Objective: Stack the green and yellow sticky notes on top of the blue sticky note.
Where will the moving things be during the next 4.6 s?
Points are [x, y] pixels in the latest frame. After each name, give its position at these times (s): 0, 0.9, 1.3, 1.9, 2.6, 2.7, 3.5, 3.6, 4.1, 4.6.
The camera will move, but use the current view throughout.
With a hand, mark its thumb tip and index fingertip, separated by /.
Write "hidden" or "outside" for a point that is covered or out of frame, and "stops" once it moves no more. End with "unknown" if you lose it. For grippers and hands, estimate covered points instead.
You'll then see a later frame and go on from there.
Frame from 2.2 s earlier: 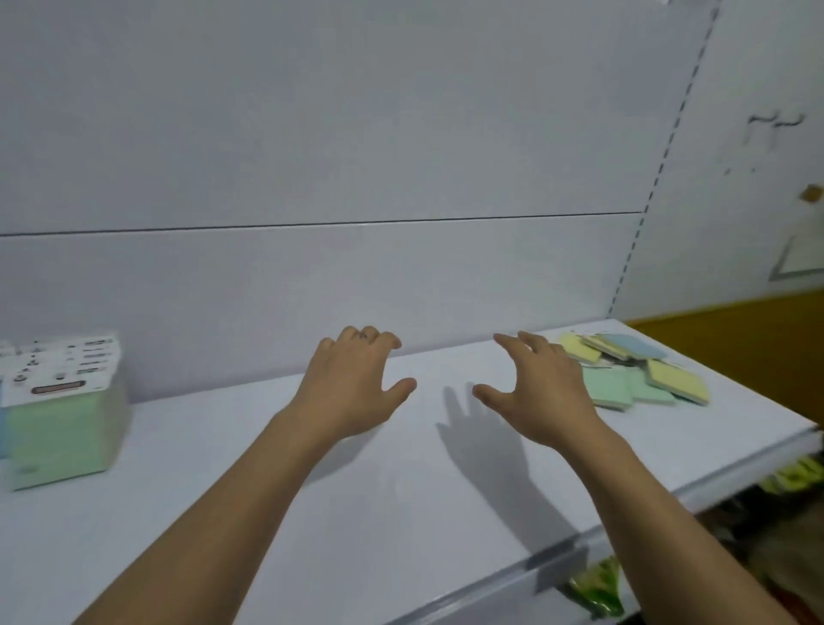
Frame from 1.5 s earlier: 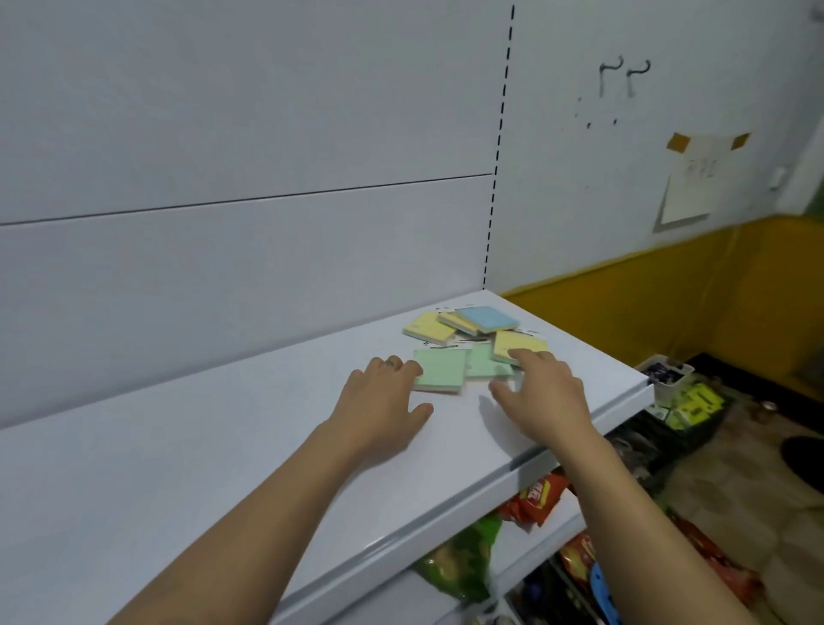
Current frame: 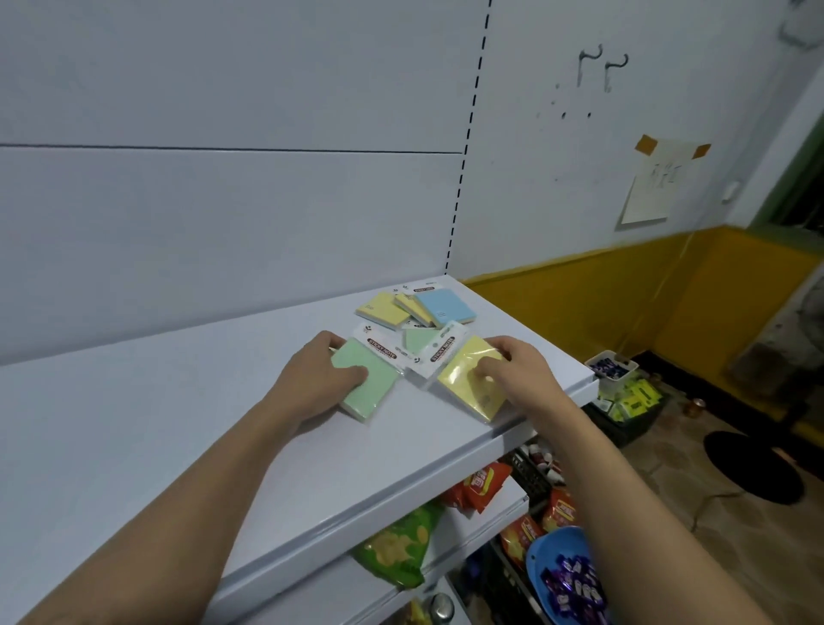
green sticky note pack: [367, 374] outside outside outside outside outside stops
yellow sticky note pack: [469, 371] [86, 300] outside outside outside outside outside outside outside outside
left hand: [363, 369]/[351, 353] outside outside outside outside outside unknown
right hand: [478, 362]/[473, 344] [112, 310]/[104, 277] outside outside outside outside outside outside outside outside

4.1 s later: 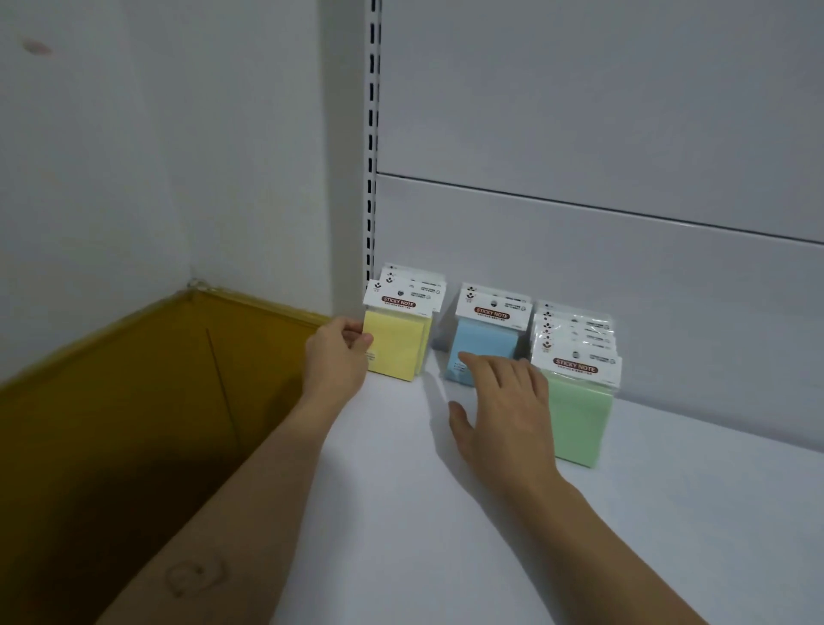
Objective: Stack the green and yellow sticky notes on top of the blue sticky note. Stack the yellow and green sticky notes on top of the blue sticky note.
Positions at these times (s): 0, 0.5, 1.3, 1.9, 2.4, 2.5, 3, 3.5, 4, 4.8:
left hand: [365, 335]/[364, 328] [371, 330]/[366, 325] [567, 370]/[543, 312] outside outside outside outside outside outside outside
right hand: [459, 408]/[468, 360] [487, 387]/[506, 342] [699, 419]/[744, 355] outside outside outside outside outside outside outside

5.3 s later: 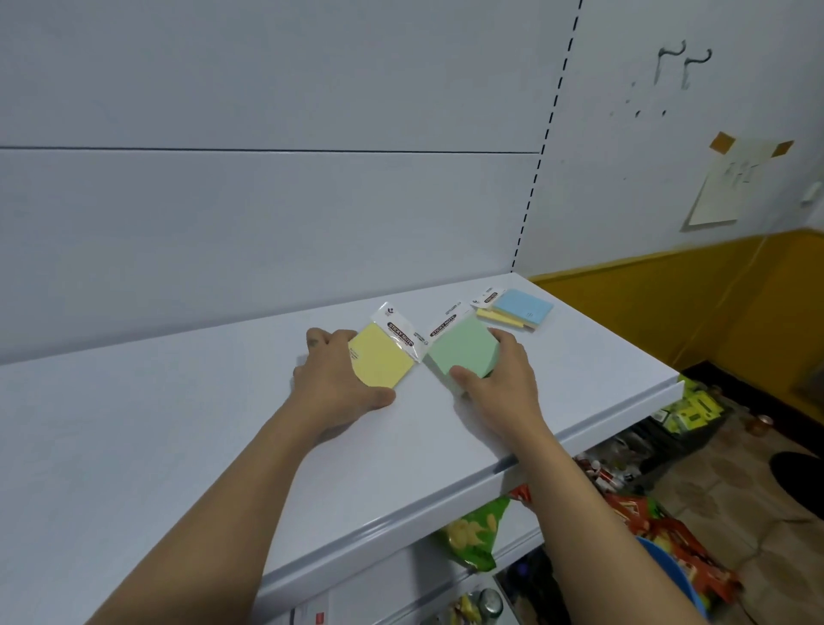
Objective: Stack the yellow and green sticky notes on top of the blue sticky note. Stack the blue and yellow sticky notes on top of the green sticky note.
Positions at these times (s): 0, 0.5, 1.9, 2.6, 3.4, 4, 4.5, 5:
yellow sticky note pack: [384, 350] [377, 358] outside outside outside outside outside hidden
green sticky note pack: [461, 344] [465, 342] outside outside outside stops
left hand: [396, 394]/[356, 334] [365, 369]/[354, 342] outside outside outside outside outside [117, 336]/[120, 265]
right hand: [455, 363]/[487, 328] [469, 355]/[484, 330] outside outside outside outside outside [188, 332]/[231, 250]

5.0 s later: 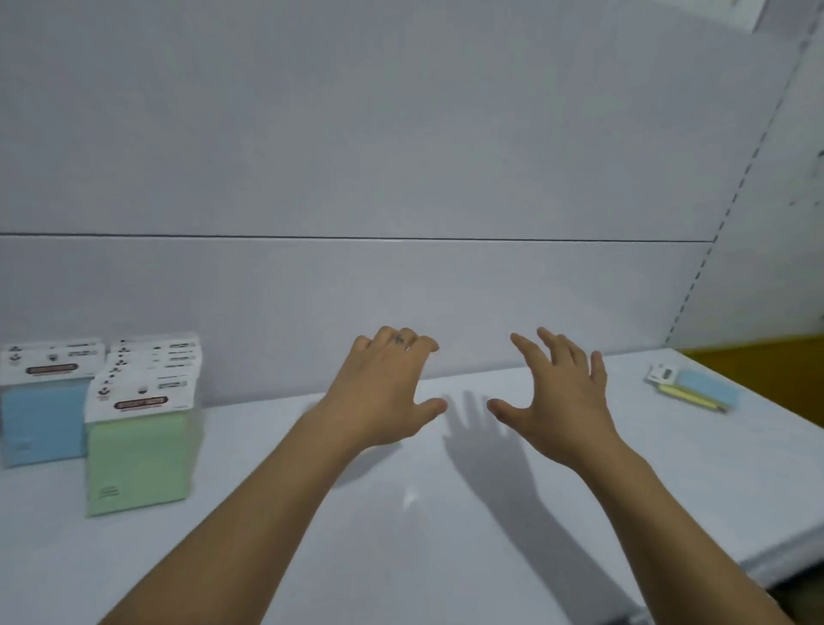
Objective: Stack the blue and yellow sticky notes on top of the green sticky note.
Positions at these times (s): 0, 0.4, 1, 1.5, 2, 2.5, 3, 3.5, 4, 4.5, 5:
blue sticky note pack: [700, 385] [700, 385] [700, 385] [702, 393] [690, 408] [637, 383] [624, 386] [627, 382] [636, 380] [572, 369] [389, 407]
yellow sticky note pack: [689, 397] [689, 397] [689, 397] [689, 397] [689, 397] [689, 397] [686, 383] [682, 401] [699, 411] [625, 357] [448, 361]
left hand: [452, 391]/[441, 333] [626, 430]/[609, 382] [678, 437]/[652, 406] [663, 433]/[645, 410] [665, 429]/[647, 414] [636, 397]/[624, 389] [604, 395]/[596, 384] [601, 391]/[590, 378] [594, 393]/[593, 388] [511, 378]/[508, 377] [317, 422]/[312, 422]
right hand: [486, 391]/[516, 325] [653, 428]/[678, 376] [704, 411]/[725, 382] [703, 410]/[703, 398] [691, 427]/[706, 392] [633, 417]/[633, 380] [675, 395]/[680, 397] [670, 409]/[697, 372] [698, 402]/[690, 390] [633, 370]/[635, 360] [456, 366]/[454, 339]

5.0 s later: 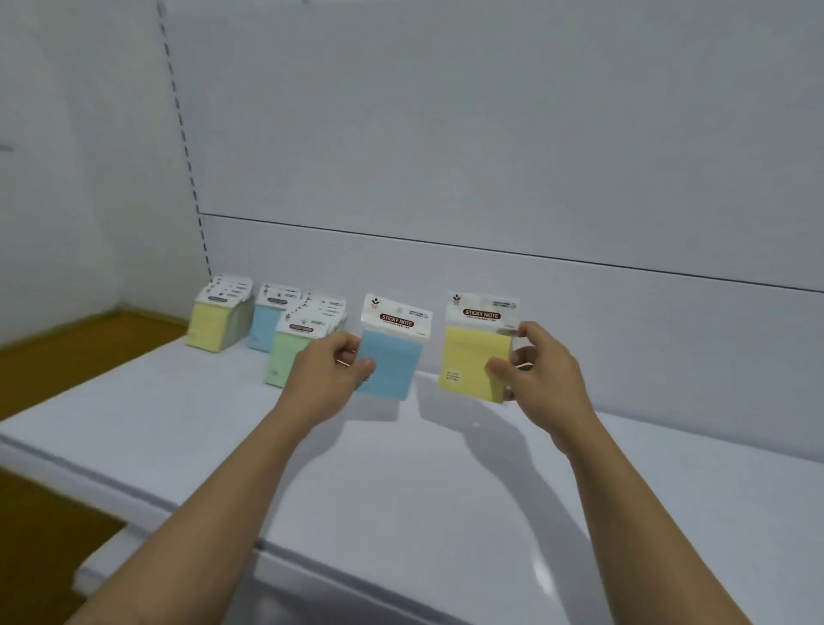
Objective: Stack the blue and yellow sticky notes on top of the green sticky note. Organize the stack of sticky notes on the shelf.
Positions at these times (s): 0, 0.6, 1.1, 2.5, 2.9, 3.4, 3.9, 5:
blue sticky note pack: [390, 350] [269, 307] [242, 302] [257, 321] stops
yellow sticky note pack: [478, 350] [329, 308] [287, 293] [253, 305] [206, 292] [207, 322] [215, 326] [205, 322]
left hand: [370, 363]/[366, 360] [252, 319]/[252, 312] [230, 309]/[229, 303] [233, 307]/[240, 300] [198, 303]/[185, 289] [190, 324]/[187, 317] [191, 322]/[190, 317] [234, 309]/[242, 299]
right hand: [493, 361]/[496, 337] [358, 313]/[356, 301] [315, 299]/[313, 288] [271, 313]/[266, 299] [219, 297]/[216, 280] [224, 349]/[213, 328] [219, 354]/[205, 334] [269, 307]/[277, 280]

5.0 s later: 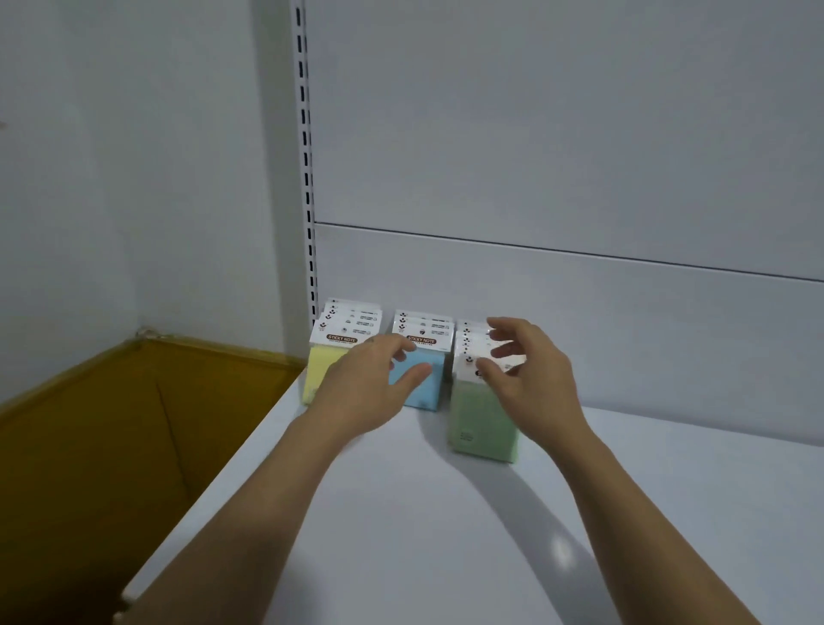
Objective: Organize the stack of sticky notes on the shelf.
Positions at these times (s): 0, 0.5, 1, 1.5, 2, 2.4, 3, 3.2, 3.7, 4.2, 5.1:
green sticky note pack: [484, 415] [484, 415] [489, 408] [490, 407] [488, 402] [492, 399] [495, 395] stops
stack of green sticky note packs: [484, 389] [484, 389] [490, 384] [490, 384] [491, 379] [496, 376] [495, 376] [494, 376] [498, 375] stops
left hand: [427, 363]/[414, 344] [480, 380]/[449, 346] [484, 446]/[457, 389] [481, 442]/[457, 392] [477, 430]/[457, 392] [490, 436]/[461, 391] [485, 429]/[462, 387] [499, 430]/[467, 379] [511, 440]/[478, 357] [509, 437]/[490, 366] [460, 382]/[440, 346]
right hand: [482, 359]/[487, 320] [510, 369]/[529, 345] [527, 358]/[490, 369] [497, 442]/[487, 376] [492, 437]/[504, 364] [490, 439]/[496, 365] [493, 432]/[495, 383] [486, 432]/[493, 381] [502, 435]/[491, 383] [501, 430]/[502, 382] [507, 374]/[551, 330]

